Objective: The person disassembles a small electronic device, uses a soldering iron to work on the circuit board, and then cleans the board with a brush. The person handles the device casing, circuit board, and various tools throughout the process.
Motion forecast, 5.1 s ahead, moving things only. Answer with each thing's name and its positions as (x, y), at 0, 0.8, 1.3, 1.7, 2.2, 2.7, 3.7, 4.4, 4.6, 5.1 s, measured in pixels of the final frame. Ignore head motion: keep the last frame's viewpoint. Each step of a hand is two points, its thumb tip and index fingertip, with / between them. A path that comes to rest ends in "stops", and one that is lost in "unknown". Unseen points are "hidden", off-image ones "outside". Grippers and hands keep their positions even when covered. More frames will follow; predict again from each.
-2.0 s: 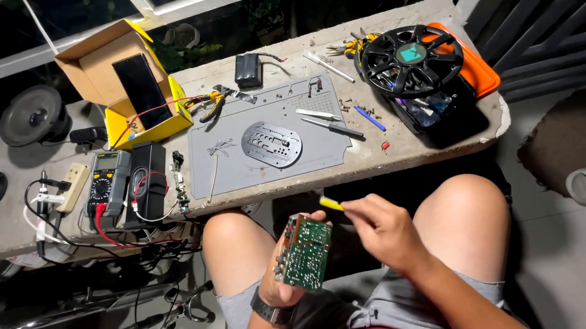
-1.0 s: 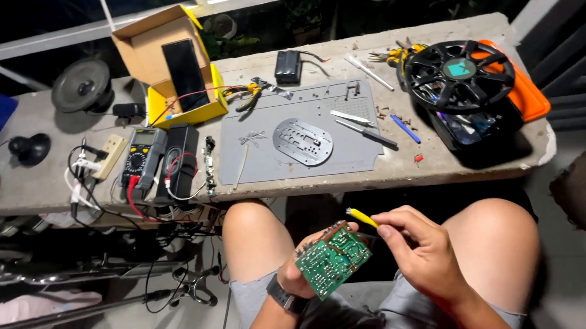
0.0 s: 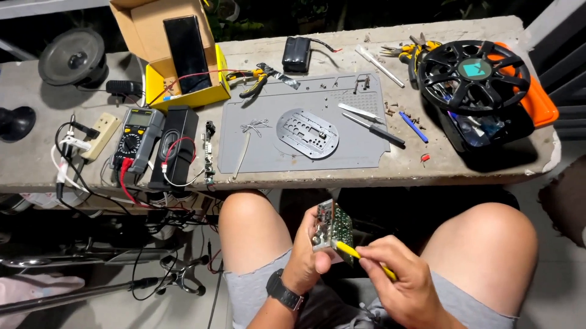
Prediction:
green circuit board assembly: (332, 230) (326, 232) (332, 235) (337, 237) (343, 230) (343, 232) (346, 235) (347, 236) (347, 234) (349, 228)
yellow cleaning brush: (364, 260) (367, 259) (376, 247) (376, 251) (378, 244) (386, 238) stops
left hand: (321, 264)/(334, 207) (355, 277)/(307, 204) (363, 280)/(313, 204) (359, 285)/(323, 205) (369, 267)/(325, 201) (374, 265)/(317, 206) (375, 266)/(322, 216) (375, 269)/(327, 210) (372, 268)/(327, 205) (371, 264)/(331, 207)
right hand: (363, 261)/(357, 252) (371, 265)/(364, 257) (365, 258)/(359, 244) (361, 265)/(358, 247) (371, 255)/(363, 248) (381, 248)/(371, 241) (378, 252)/(371, 241) (383, 248)/(374, 239) (383, 250)/(376, 240) (382, 254)/(377, 240)

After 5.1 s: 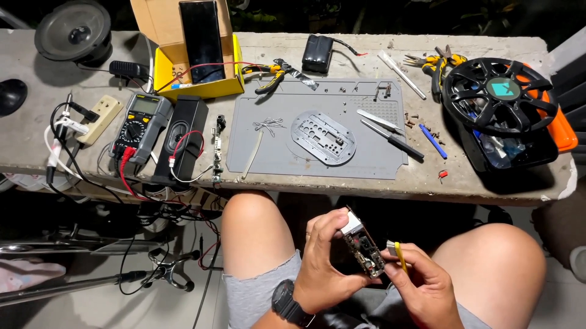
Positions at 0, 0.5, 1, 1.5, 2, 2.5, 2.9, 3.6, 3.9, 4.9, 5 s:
yellow cleaning brush: (402, 259) (400, 265) (419, 233) (406, 227) (405, 210) (391, 162) stops
silver tweezers: (379, 121) (379, 121) (379, 121) (379, 121) (379, 121) (379, 121) (379, 121) (421, 208) (408, 227) (388, 240) (389, 239)
left hand: (382, 281)/(346, 219) (378, 275)/(343, 218) (382, 279)/(340, 211) (378, 273)/(338, 210) (367, 271)/(340, 215) (370, 276)/(340, 206) (373, 279)/(340, 205) (373, 283)/(349, 206) (377, 285)/(350, 212) (368, 273)/(347, 217) (369, 273)/(349, 216)
right hand: (389, 268)/(385, 254) (381, 271)/(380, 259) (420, 247)/(405, 232) (410, 241)/(407, 223) (409, 216)/(399, 202) (401, 172)/(396, 165) (403, 144)/(397, 136) (407, 218)/(412, 208) (394, 238)/(407, 223) (374, 238)/(385, 234) (376, 237)/(387, 231)

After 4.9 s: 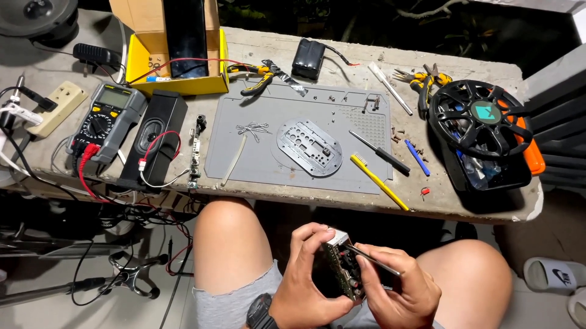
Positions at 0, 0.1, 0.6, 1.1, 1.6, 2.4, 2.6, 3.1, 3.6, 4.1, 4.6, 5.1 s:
silver tweezers: (374, 260) (375, 259) (378, 261) (383, 257) (389, 269) (387, 275) (388, 274) (409, 264) (405, 261) (417, 234) (386, 168) (385, 168)
left hand: (350, 292)/(333, 233) (352, 292)/(334, 233) (354, 292)/(334, 231) (348, 304)/(339, 226) (350, 310)/(344, 228) (340, 304)/(349, 236) (340, 303)/(349, 237) (341, 311)/(344, 226) (329, 311)/(342, 225) (332, 309)/(339, 223) (363, 302)/(331, 221) (364, 301)/(337, 228)
right hand: (360, 257)/(371, 254) (361, 255)/(373, 251) (365, 259)/(376, 253) (377, 260)/(379, 252) (377, 265)/(384, 262) (378, 270)/(380, 265) (378, 268)/(382, 268) (398, 265)/(408, 261) (395, 266)/(398, 253) (411, 239)/(406, 221) (395, 183)/(395, 174) (384, 192)/(384, 184)

